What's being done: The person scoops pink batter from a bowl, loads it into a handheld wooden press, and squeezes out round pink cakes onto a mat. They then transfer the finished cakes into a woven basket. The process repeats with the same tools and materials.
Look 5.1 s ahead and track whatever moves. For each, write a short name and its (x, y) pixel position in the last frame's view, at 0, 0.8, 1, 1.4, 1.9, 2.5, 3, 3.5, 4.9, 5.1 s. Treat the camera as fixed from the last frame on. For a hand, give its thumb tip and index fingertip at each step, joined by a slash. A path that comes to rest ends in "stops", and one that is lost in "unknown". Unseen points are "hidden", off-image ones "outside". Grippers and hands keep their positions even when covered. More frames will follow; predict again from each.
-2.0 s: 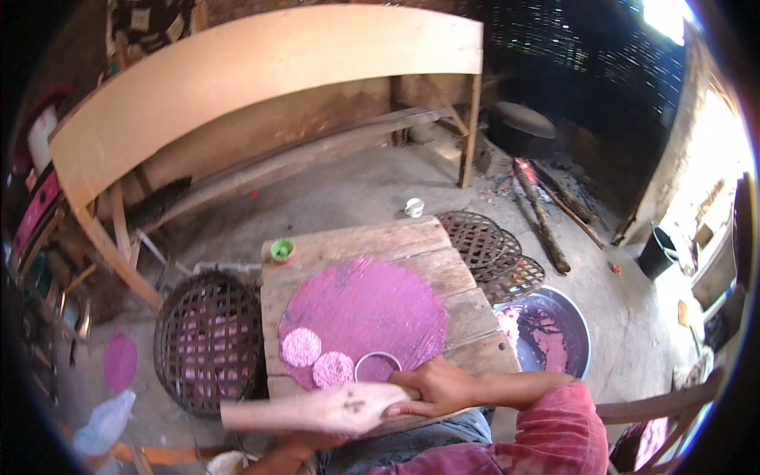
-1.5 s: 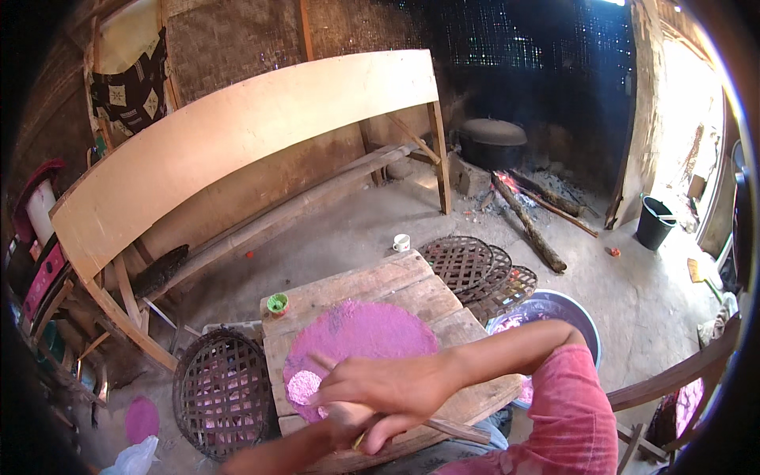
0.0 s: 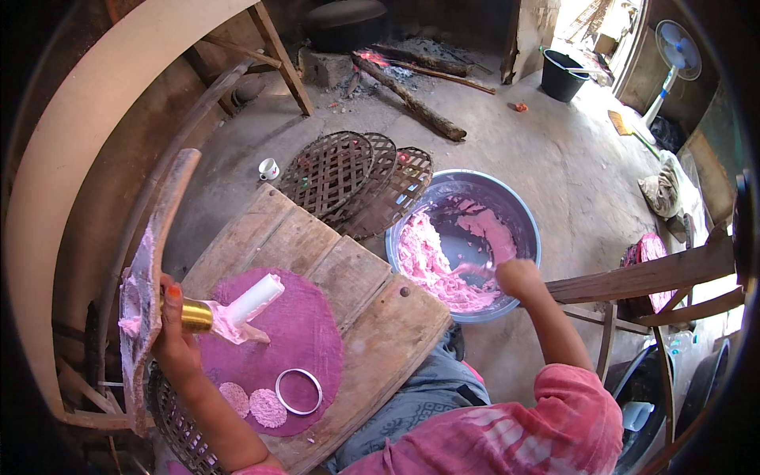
wooden press body with brass tube: (145, 316) (144, 304) (133, 315) (159, 307) (241, 319) (241, 291) (201, 336) (178, 345) (174, 340) (162, 325)
wooden plunger with white piston: (228, 318) (226, 318) (217, 322) (224, 320) hidden hidden (164, 398) (151, 412) (176, 403) (166, 406)
batter-coated spatula: (477, 271) (475, 244) (493, 241) (480, 234) (485, 247) (308, 213) (199, 316) (167, 338) (140, 299) (195, 337)
left hand: (169, 289)/(159, 273) (169, 287)/(157, 275) (155, 294)/(145, 287) (183, 283)/(164, 267) (230, 302)/(217, 288) (215, 287)/(206, 277) (184, 322)/(178, 318) (171, 340)/(154, 340) (184, 331)/(161, 323) (143, 317)/(145, 306)
right hand: (504, 275)/(505, 274) (492, 266)/(491, 253) (494, 257)/(496, 250) (479, 247)/(480, 235) (496, 260)/(496, 261) (350, 288)/(338, 257) (244, 314)/(201, 319) (218, 329)/(174, 329) (242, 337)/(184, 319) (272, 356)/(229, 336)

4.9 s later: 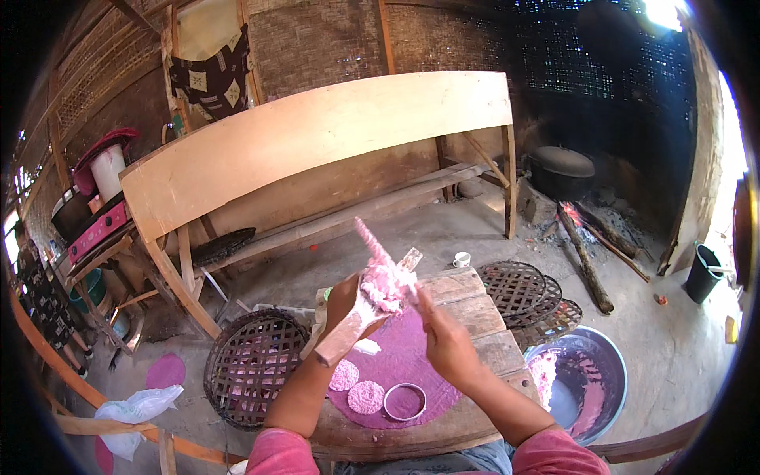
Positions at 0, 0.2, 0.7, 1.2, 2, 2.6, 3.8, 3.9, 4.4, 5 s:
wooden press body with brass tube: (373, 302) (360, 290) (394, 291) (239, 280) (386, 392) (406, 421) (399, 377) (401, 373) (425, 378) (406, 380)
wooden plunger with white piston: (323, 334) (298, 330) (329, 313) (307, 297) (486, 367) (428, 393) (418, 346) (419, 345) (440, 352) (415, 359)
batter-coated spatula: (386, 261) (391, 312) (434, 318) (547, 420) hidden hidden (530, 442) stops
left hand: (388, 302)/(372, 286) (356, 273)/(355, 270) (401, 284)/(391, 276) (249, 273)/(249, 243) (395, 391)/(389, 378) (435, 438)/(442, 422) (327, 315)/(347, 305) (328, 314)/(348, 304) (351, 323)/(369, 315) (331, 322)/(349, 317)
right hand: (433, 331)/(421, 292) (436, 356)/(424, 325) (453, 365)/(447, 342) (558, 426)/(561, 426) (481, 359)/(472, 331) (427, 442)/(421, 366) (449, 365)/(446, 386) (449, 365)/(446, 381) (468, 370)/(472, 388) (441, 381)/(453, 396)

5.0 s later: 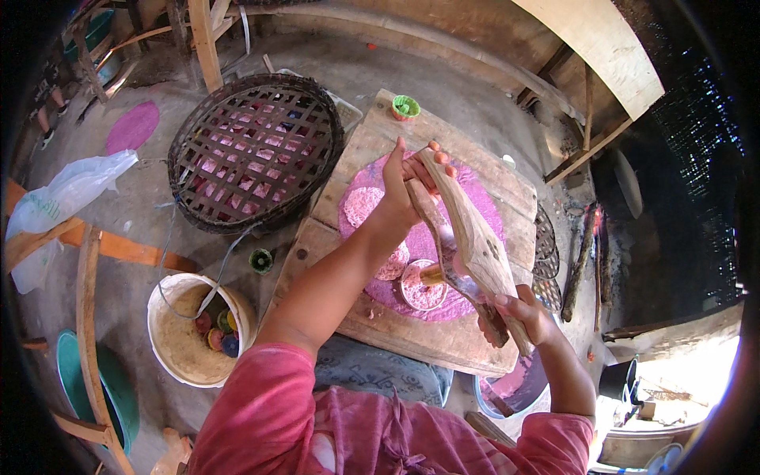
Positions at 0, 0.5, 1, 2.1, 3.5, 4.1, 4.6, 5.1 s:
wooden press body with brass tube: (455, 270) (434, 257) (297, 327) hidden (417, 179) (424, 163) (416, 174) hidden
wooden plunger with white piston: (482, 254) (463, 242) (347, 355) (401, 159) (427, 158) (433, 144) (424, 152) (330, 138)
round ring mold: (423, 285) (423, 285) (424, 284) hidden (399, 176) stops
left hand: (399, 139)/(429, 148) (367, 104)/(397, 121) (207, 176)/(307, 311) (227, 13)/(289, 41) (346, 91)/(368, 99) (353, 77)/(372, 84) (340, 78)/(365, 89) outside/(204, 50)
right hand: (497, 300)/(483, 316) (490, 285)/(465, 286) (416, 314)/(439, 261) (454, 168)/(417, 159) (462, 159)/(455, 210) (462, 145)/(466, 197) (452, 159)/(457, 208) (426, 196)/(426, 171)

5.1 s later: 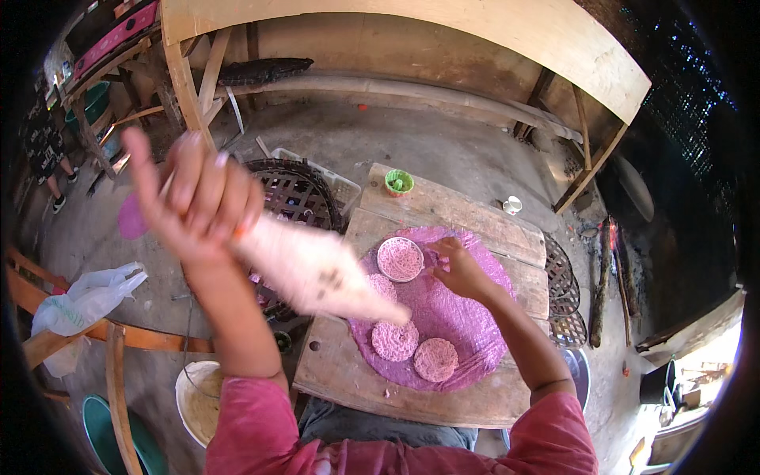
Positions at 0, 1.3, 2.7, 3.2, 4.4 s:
wooden press body with brass tube: hidden (230, 352) hidden (433, 395) (500, 231)
wooden plunger with white piston: (311, 272) (286, 343) (365, 357) (411, 386) (551, 273)
round ring mold: (400, 259) (399, 260) (421, 299) stops
left hand: (132, 134)/(176, 208) (144, 322)/(234, 371) (187, 256)/(257, 288) (428, 386)/(434, 378) (523, 224)/(522, 210)
right hand: (430, 270)/(428, 244) (404, 289)/(403, 233) (399, 393)/(394, 362) (468, 370)/(466, 362) (607, 326)/(601, 311)

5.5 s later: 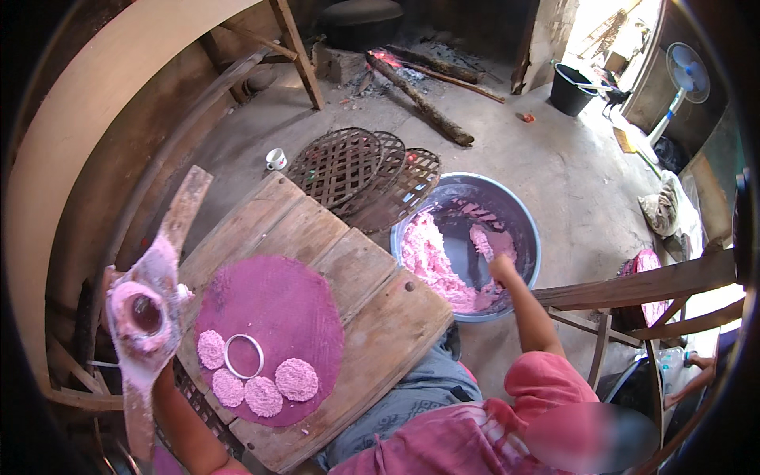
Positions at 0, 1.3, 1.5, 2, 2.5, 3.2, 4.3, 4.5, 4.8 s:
wooden press body with brass tube: (145, 313) (159, 336) (182, 342) (146, 334) (168, 303) (78, 415) (294, 405) (300, 418) (276, 415)
wooden plunger with white piston: (180, 293) (145, 401) (143, 397) (144, 419) (147, 386) (114, 376) (248, 412) (261, 417) (286, 354)
batter-coated spatula: (483, 247) (175, 391) (146, 404) (64, 357) (172, 309) (469, 290) hidden hidden hidden
left hand: (156, 303)/(133, 284) (179, 329)/(161, 326) (182, 326)/(166, 322) (162, 333)/(141, 322) (167, 291)/(152, 296) (78, 383)/(77, 385) (319, 410)/(314, 392) (333, 428)/(335, 394) (299, 446)/(278, 385)
right hand: (489, 268)/(488, 269) (312, 325)/(242, 320) (271, 326)/(214, 324) (232, 304)/(176, 278) (272, 309)/(252, 281) (483, 291)/(484, 287) (304, 457)/(210, 378) (313, 463)/(228, 387) (335, 408)/(333, 410)

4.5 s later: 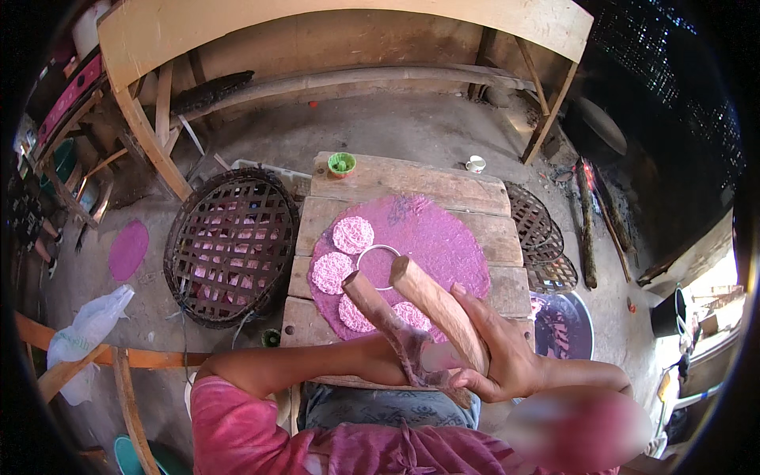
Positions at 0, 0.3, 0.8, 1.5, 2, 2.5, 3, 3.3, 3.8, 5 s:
wooden press body with brass tube: (410, 353) (420, 336) (411, 237) (391, 229) (409, 246) (388, 235) (401, 242) (370, 255) (214, 358) (240, 358)
wooden plunger with white piston: (457, 329) (498, 303) (464, 190) (412, 200) (428, 219) (401, 210) (416, 222) (396, 234) (262, 347) (274, 338)
round ring mold: (379, 267) (379, 267) (379, 267) (379, 267) (379, 267) (379, 267) (379, 267) (379, 267) (379, 268) (449, 310)
left hand: (444, 381)/(458, 358) (419, 374)/(449, 316) (338, 96)/(383, 85) (314, 148)/(335, 140) (329, 167)/(351, 160) (304, 158)/(327, 152) (319, 166)/(342, 160) (263, 159)/(295, 156) (98, 304)/(222, 349) (108, 310)/(203, 329)
right hand: (441, 396)/(456, 286) (536, 358)/(445, 368) (511, 198)/(448, 268) (437, 211)/(434, 251) (456, 234)/(452, 267) (425, 223)/(435, 263) (435, 235)/(447, 274) (451, 231)/(421, 273) (393, 295)/(378, 244) (459, 332)/(452, 283)

